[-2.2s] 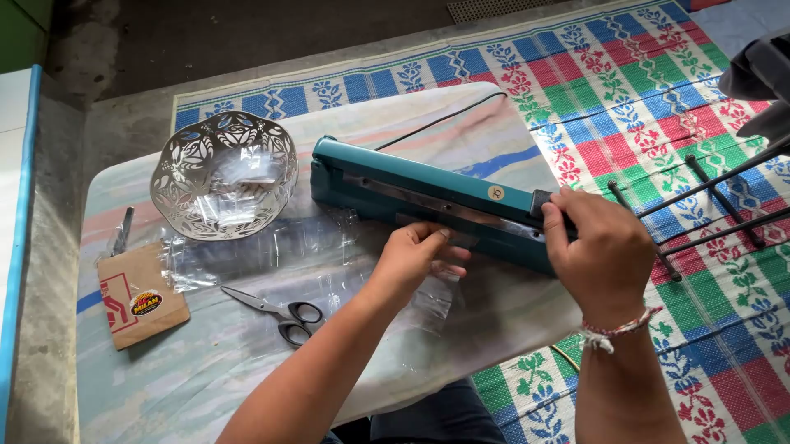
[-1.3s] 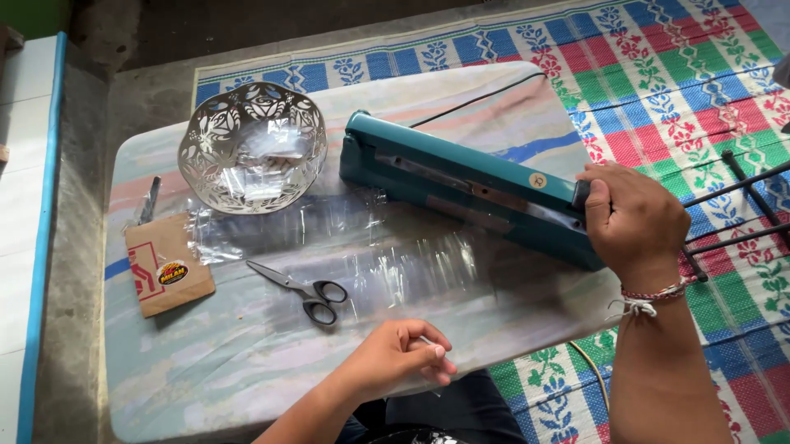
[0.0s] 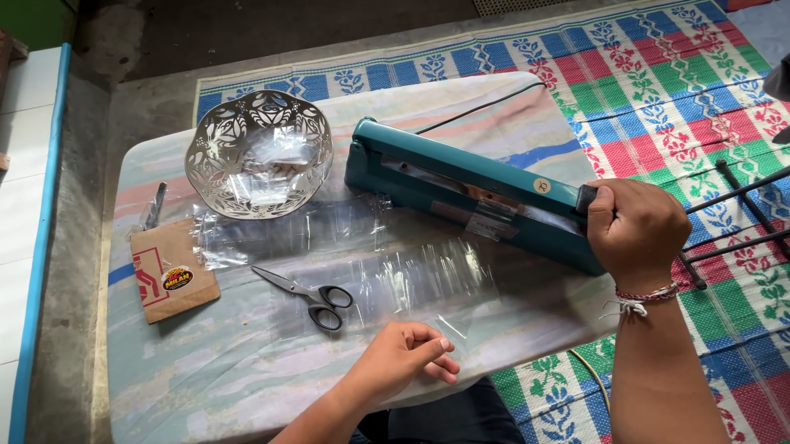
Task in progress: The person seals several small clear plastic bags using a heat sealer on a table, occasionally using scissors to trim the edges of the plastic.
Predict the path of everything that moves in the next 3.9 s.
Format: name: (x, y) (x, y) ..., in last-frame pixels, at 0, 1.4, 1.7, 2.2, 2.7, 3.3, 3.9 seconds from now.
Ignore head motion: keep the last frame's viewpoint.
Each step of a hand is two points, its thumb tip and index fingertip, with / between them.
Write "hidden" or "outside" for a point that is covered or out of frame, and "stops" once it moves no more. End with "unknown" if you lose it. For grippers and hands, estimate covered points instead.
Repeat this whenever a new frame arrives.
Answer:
long clear plastic bag: (470, 277) (475, 281) (477, 289) (490, 304) (501, 310) (478, 346) (470, 310)
left hand: (448, 341)/(450, 357) (451, 334)/(448, 354) (454, 353)/(451, 371) (472, 385)/(472, 403) (497, 385)/(495, 405) (463, 387)/(473, 398) (484, 240)/(501, 237)
right hand: (608, 191)/(593, 190) (548, 266)/(600, 240) (479, 282)/(476, 254) (495, 291)/(509, 261) (496, 293)/(499, 264) (505, 308)/(484, 300) (447, 386)/(440, 386)

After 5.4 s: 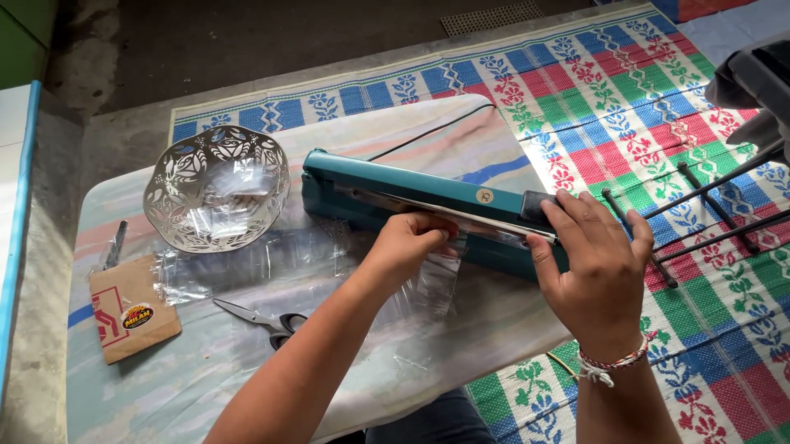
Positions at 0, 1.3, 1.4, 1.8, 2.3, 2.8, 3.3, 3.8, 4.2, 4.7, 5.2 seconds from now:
long clear plastic bag: (428, 302) (435, 293) (435, 297) (428, 312) (429, 311) (426, 307) (426, 310) (425, 313) (429, 316) (431, 320) (430, 324)
left hand: (441, 236)/(459, 232) (424, 370)/(438, 357) (417, 381)/(431, 368) (410, 412)/(417, 380) (409, 420)/(400, 347) (399, 399)/(410, 369) (401, 372)/(408, 382) (402, 377)/(405, 391) (395, 375)/(401, 391) (393, 383)/(397, 399) (397, 382)/(402, 400)
right hand: (534, 235)/(544, 207) (525, 238)/(538, 215) (524, 238)/(539, 215) (523, 247)/(539, 223) (529, 248)/(540, 223) (529, 249)/(540, 222) (529, 250)/(539, 225) (529, 250)/(541, 225) (528, 248)/(552, 217) (442, 322)/(454, 265) (435, 291)/(456, 266)

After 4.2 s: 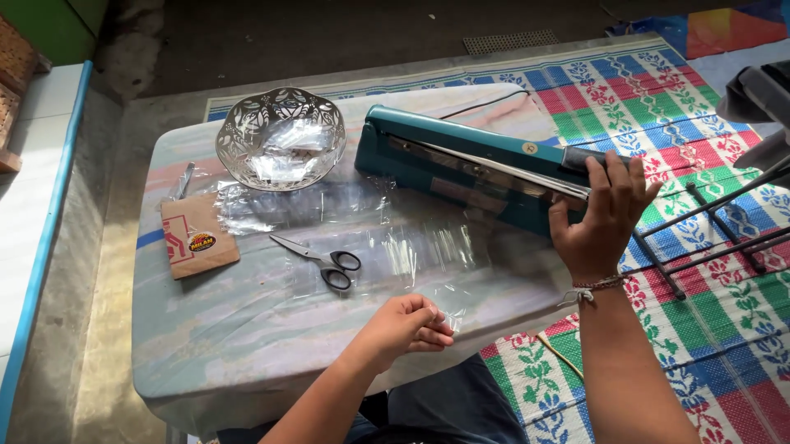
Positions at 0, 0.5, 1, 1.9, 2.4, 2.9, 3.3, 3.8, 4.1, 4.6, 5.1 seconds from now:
long clear plastic bag: (472, 253) (474, 254) (472, 261) (340, 228) (311, 204) (313, 202) (313, 203) (313, 203) (313, 203) hidden hidden
long clear plastic bag: hidden hidden hidden hidden hidden hidden (388, 255) (410, 259) (417, 251) (438, 258) (476, 269)
left hand: (434, 308)/(440, 322) (433, 315)/(438, 327) (436, 314)/(441, 330) (261, 254)/(261, 271) (235, 203)/(228, 219) (230, 192)/(217, 197) (255, 199)/(241, 188) (358, 283)/(354, 260) (355, 283)/(352, 260) (446, 272)/(449, 233) (463, 282)/(462, 265)
right hand: (564, 197)/(589, 164) (486, 252)/(496, 208) (477, 232)/(494, 217) (424, 214)/(421, 199) (379, 221)/(381, 199) (391, 222)/(395, 199) (431, 262)/(442, 234) (474, 260)/(487, 244) (490, 259)/(491, 238) (492, 268)/(513, 225) (534, 228)/(547, 202)

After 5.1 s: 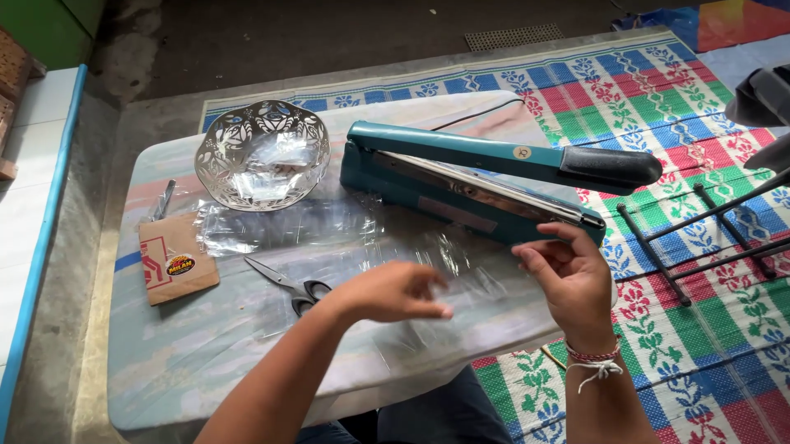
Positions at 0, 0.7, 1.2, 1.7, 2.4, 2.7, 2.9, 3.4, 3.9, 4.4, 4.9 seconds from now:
long clear plastic bag: (463, 296) (466, 272) (480, 264) (474, 269) (469, 259) (466, 262) stops
left hand: (446, 314)/(448, 292) (487, 202)/(492, 217) (500, 223)/(491, 214) (492, 230)/(485, 222) (476, 200)/(477, 209) (474, 204)/(474, 211) (474, 203)/(475, 211) (474, 204)/(478, 209) (479, 199)/(480, 209) (480, 204)/(481, 212) (473, 203)/(473, 212)
right hand: (523, 255)/(537, 228) (580, 213)/(580, 208) (493, 214)/(489, 228) (487, 216)/(478, 219) (510, 211)/(505, 208) (535, 208)/(531, 200) (503, 219)/(503, 203) (499, 207)/(498, 199) (499, 204)/(508, 186) (487, 213)/(501, 188) (484, 206)/(500, 181)

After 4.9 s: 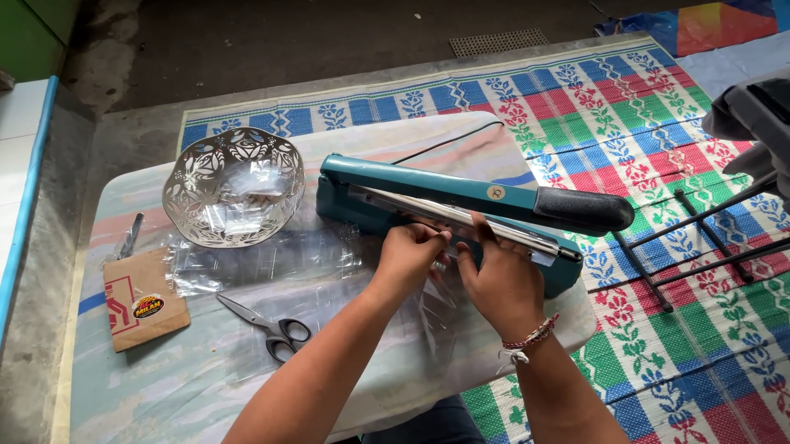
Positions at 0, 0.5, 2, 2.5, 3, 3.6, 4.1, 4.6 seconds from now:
long clear plastic bag: (441, 296) (436, 298) (433, 312) (428, 317) (423, 313) (429, 317) (431, 320) (434, 322)
left hand: (449, 238)/(451, 245) (449, 231)/(445, 248) (405, 374)/(408, 365) (395, 391)/(397, 383) (390, 393)/(392, 391) (391, 400)/(390, 394) (393, 400)/(392, 397) (398, 396)/(403, 389)
right hand: (460, 243)/(476, 215) (567, 227)/(569, 201) (525, 243)/(546, 222) (502, 256)/(547, 227) (496, 259)/(546, 231) (500, 264)/(546, 231) (507, 259)/(547, 229) (522, 258)/(551, 234)

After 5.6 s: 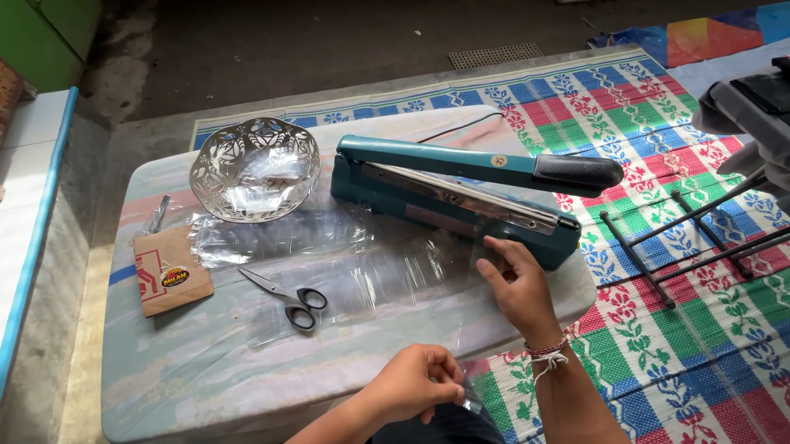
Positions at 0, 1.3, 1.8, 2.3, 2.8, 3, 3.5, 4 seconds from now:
long clear plastic bag: (479, 308) (413, 249) (432, 297) (453, 319) (461, 283) (462, 272) (450, 270) (408, 266)
left hand: (461, 393)/(458, 388) (344, 251)/(347, 246) (424, 291)/(429, 288) (461, 336)/(468, 281) (404, 312)/(408, 317) (384, 291)/(394, 303) (375, 289)/(383, 306) (324, 297)/(330, 300)
right hand: (483, 262)/(483, 238) (481, 279)/(485, 275) (436, 289)/(412, 283) (434, 328)/(445, 339) (522, 251)/(519, 251) (544, 243)/(539, 242) (525, 241)/(524, 242) (493, 235)/(494, 236)

